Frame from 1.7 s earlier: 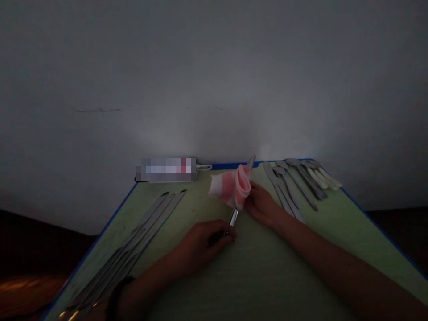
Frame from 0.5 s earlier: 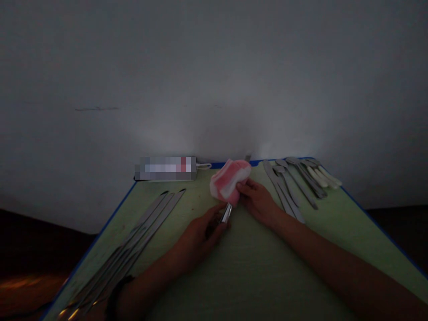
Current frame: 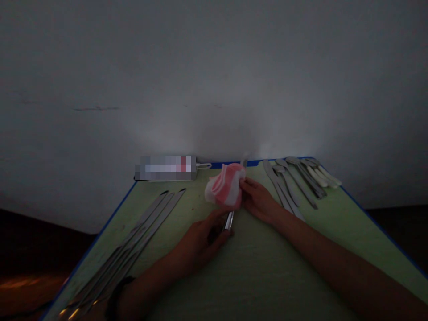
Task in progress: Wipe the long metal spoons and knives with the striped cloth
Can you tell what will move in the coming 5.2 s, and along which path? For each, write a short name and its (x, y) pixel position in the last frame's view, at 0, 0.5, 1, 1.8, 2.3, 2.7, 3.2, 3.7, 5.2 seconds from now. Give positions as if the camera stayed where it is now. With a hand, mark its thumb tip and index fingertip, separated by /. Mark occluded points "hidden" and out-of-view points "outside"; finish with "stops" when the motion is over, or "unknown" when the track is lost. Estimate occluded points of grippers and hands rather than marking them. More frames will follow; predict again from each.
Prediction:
pink and white striped cloth: (226, 185) (229, 186) (226, 192) (229, 189) (240, 184) (222, 198) (237, 182) (223, 196) (227, 190)
metal table knife: (234, 201) (236, 196) (237, 201) (235, 210) (239, 221) (234, 195) (237, 220) (232, 194) (233, 215)
left hand: (228, 233)/(231, 209) (228, 233)/(230, 204) (230, 239)/(233, 208) (232, 241)/(236, 247) (230, 287)/(234, 277) (228, 236)/(234, 231) (229, 280)/(227, 289) (227, 235)/(233, 231) (231, 254)/(234, 259)
right hand: (240, 181)/(237, 181) (243, 179)/(237, 177) (236, 190)/(231, 192) (240, 179)/(233, 182) (250, 173)/(240, 174) (233, 198)/(224, 196) (247, 175)/(240, 175) (229, 195)/(225, 193) (237, 183)/(231, 185)

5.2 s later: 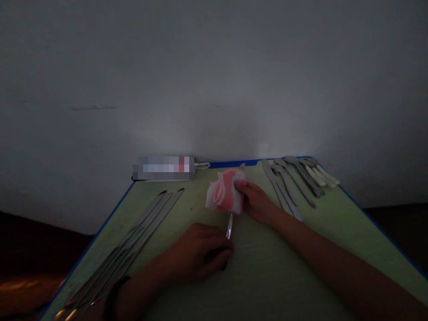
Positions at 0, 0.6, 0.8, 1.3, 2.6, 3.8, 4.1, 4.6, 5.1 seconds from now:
pink and white striped cloth: (226, 191) (223, 197) (223, 197) (224, 196) (224, 196) (222, 194) (220, 193) (230, 176) (218, 194)
metal table knife: (232, 216) (233, 201) (233, 205) (234, 197) (233, 194) (231, 200) (228, 197) (228, 203) (229, 198)
left hand: (230, 255)/(232, 260) (229, 249)/(240, 231) (229, 253)/(237, 241) (226, 245)/(236, 236) (224, 244)/(235, 237) (226, 234)/(221, 248) (222, 224)/(224, 236) (226, 225)/(220, 241) (227, 230)/(220, 245)
right hand: (235, 184)/(230, 186) (232, 190)/(227, 195) (233, 189)/(228, 193) (233, 190)/(226, 191) (234, 188)/(230, 200) (232, 190)/(224, 194) (232, 197)/(226, 194) (243, 176)/(238, 176) (232, 189)/(227, 187)

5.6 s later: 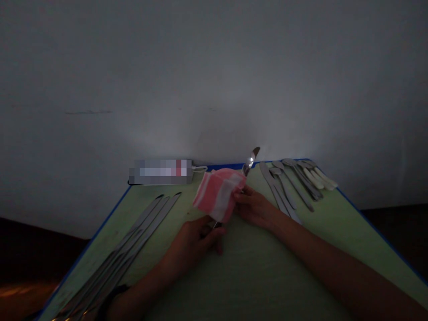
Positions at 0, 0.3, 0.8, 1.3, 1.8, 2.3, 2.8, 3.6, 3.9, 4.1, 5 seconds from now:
pink and white striped cloth: (218, 193) (216, 192) (224, 188) (255, 172) (223, 195) (229, 186) (224, 187) (218, 197) (213, 203) (215, 200) (221, 196)
metal table knife: (232, 195) (228, 194) (229, 205) (238, 207) (231, 209) (231, 203) (232, 201) (230, 200) (229, 195) (227, 199) (227, 204)
left hand: (224, 228)/(222, 230) (218, 216)/(218, 216) (222, 222)/(224, 223) (223, 229)/(226, 237) (223, 228)/(226, 226) (219, 226)/(217, 218) (220, 226)/(218, 224) (220, 228)/(218, 247) (222, 237)/(219, 259) (223, 238)/(210, 258) (220, 222)/(220, 244)
right hand: (234, 197)/(232, 187) (232, 195)/(228, 184) (239, 180)/(232, 187) (267, 164)/(256, 168) (237, 189)/(231, 203) (239, 180)/(234, 180) (231, 190)/(227, 192) (226, 196)/(221, 205) (221, 206)/(220, 218) (223, 201)/(224, 217) (225, 200)/(227, 217)

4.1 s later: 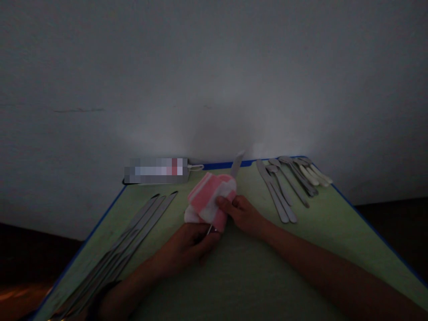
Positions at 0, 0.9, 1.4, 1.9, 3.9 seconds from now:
pink and white striped cloth: (211, 200) (216, 195) (245, 172) (223, 193) (227, 181)
metal table knife: (223, 199) (223, 203) (228, 209) (224, 214) (221, 212)
left hand: (218, 237)/(206, 258) (215, 222)/(216, 243) (214, 229)/(219, 249) (216, 229)/(216, 243) (215, 234)/(213, 247)
right hand: (218, 200)/(219, 217) (220, 199)/(222, 217) (252, 167)/(247, 167) (225, 195)/(218, 199) (237, 179)/(233, 199)

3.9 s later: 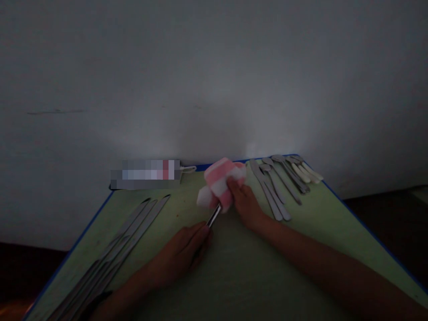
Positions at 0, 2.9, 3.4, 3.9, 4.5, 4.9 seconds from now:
pink and white striped cloth: (221, 182) (229, 179) (227, 187) (236, 177) (234, 174) (228, 180)
left hand: (210, 236)/(208, 249) (213, 229)/(211, 246) (212, 227)/(211, 244) (214, 230)/(210, 248) (211, 227)/(213, 242) (211, 225)/(214, 239)
right hand: (230, 180)/(228, 199) (238, 178)/(235, 196) (235, 186)/(232, 207) (243, 174)/(235, 180) (248, 172)/(243, 170) (243, 172)/(234, 174)

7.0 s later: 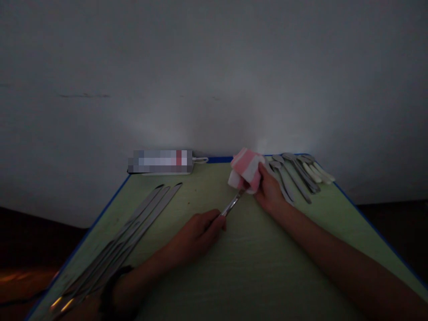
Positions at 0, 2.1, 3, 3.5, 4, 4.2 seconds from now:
pink and white striped cloth: (246, 169) (239, 188) (221, 211) (227, 212) (225, 214) (225, 219)
metal table knife: (233, 202) (222, 184) (254, 167) (270, 188) stops
left hand: (226, 220)/(222, 234) (209, 205)/(208, 226) (213, 212)/(221, 217) (214, 216)/(219, 191) (216, 220)/(219, 217) (217, 222)/(217, 228)
right hand: (260, 163)/(254, 164) (242, 178)/(238, 173) (254, 158)/(252, 169) (266, 179)/(270, 186) (268, 177)/(272, 180) (266, 178)/(271, 173)

